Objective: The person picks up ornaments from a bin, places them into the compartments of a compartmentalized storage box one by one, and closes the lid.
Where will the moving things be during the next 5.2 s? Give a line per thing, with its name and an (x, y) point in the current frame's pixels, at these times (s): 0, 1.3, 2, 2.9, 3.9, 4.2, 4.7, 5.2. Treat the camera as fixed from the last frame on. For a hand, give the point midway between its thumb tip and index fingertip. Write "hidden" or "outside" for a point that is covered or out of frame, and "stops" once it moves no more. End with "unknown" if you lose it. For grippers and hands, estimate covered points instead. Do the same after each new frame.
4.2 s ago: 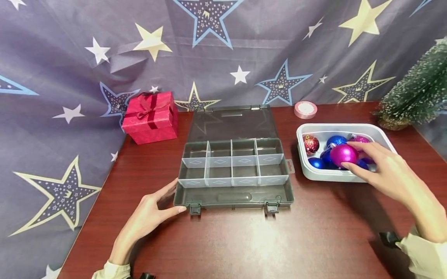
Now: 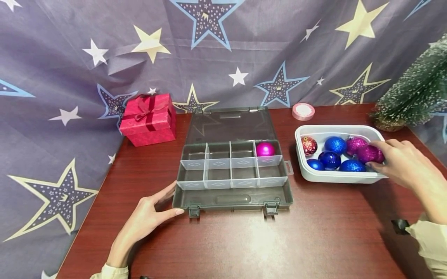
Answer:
glittery magenta ball ornament: (369, 154) (338, 144) (301, 139) (257, 142) (244, 152) stops
right hand: (364, 154) (335, 145) (298, 138) (254, 141) (265, 140) (292, 138) (333, 142) (334, 144)

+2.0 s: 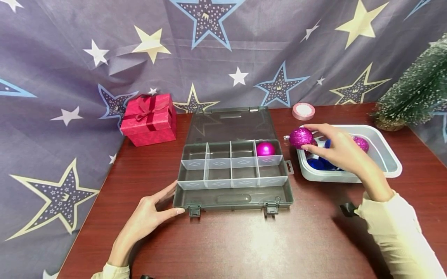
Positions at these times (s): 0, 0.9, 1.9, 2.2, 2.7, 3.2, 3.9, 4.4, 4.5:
glittery magenta ball ornament: (301, 139) (257, 142) (245, 152) stops
right hand: (299, 138) (255, 141) (265, 140) (293, 138) (333, 142) (334, 143) (331, 142) (328, 140) (328, 141)

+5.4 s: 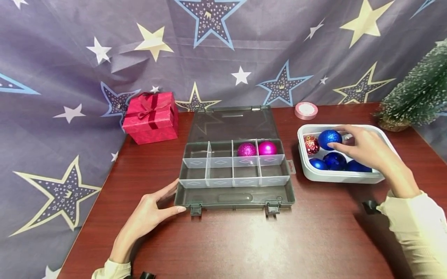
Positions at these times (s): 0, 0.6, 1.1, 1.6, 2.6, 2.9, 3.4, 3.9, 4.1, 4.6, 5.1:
glittery blue ball ornament: (330, 140) (313, 136) (291, 137) (268, 137) (229, 145) (225, 144) (223, 145) (223, 152) stops
right hand: (326, 138) (310, 135) (287, 135) (264, 136) (224, 142) (220, 142) (218, 143) (224, 144) (235, 142) (280, 134) (312, 138)

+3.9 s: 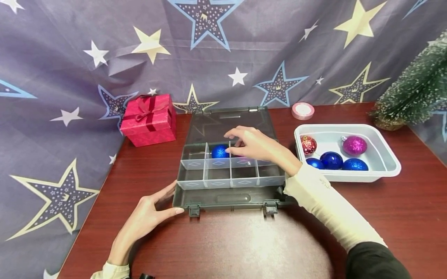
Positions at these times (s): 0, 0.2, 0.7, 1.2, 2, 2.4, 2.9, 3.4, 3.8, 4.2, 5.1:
red and gold ball ornament: (308, 145) (308, 145) (308, 145) (308, 145) (308, 143) (308, 143) (312, 141) (310, 134) (295, 133) (275, 133) (239, 136)
right hand: (222, 145) (232, 143) (276, 134) (308, 137) (302, 143) (302, 143) (307, 140) (307, 134) (292, 132) (271, 131) (235, 134)

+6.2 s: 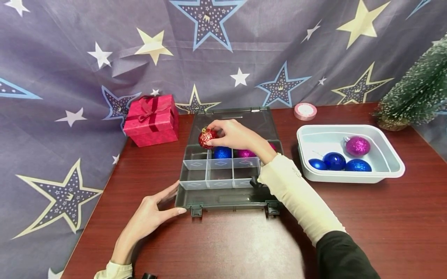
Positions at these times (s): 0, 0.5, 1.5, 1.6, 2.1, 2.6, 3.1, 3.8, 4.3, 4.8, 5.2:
red and gold ball ornament: (207, 139) (202, 138) (199, 155) stops
glossy dark blue ball ornament: (335, 161) (335, 161) (335, 161) (335, 161) (335, 161) (335, 161) (335, 161) (333, 161) (334, 157) (331, 151) (324, 150)
right hand: (204, 137) (198, 136) (236, 131) (244, 131) (282, 132) (314, 143) (332, 150) (328, 159) (329, 154) (329, 149) (322, 149)

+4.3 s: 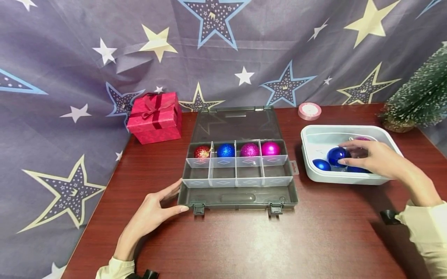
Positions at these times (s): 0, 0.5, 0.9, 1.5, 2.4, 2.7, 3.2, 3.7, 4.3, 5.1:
glossy dark blue ball ornament: (339, 157) (336, 152) (329, 151) (314, 147) (286, 157) (282, 159) (273, 171) stops
right hand: (334, 154) (333, 150) (327, 149) (311, 145) (283, 154) (278, 156) (279, 156) (300, 151) (320, 155) (318, 163)

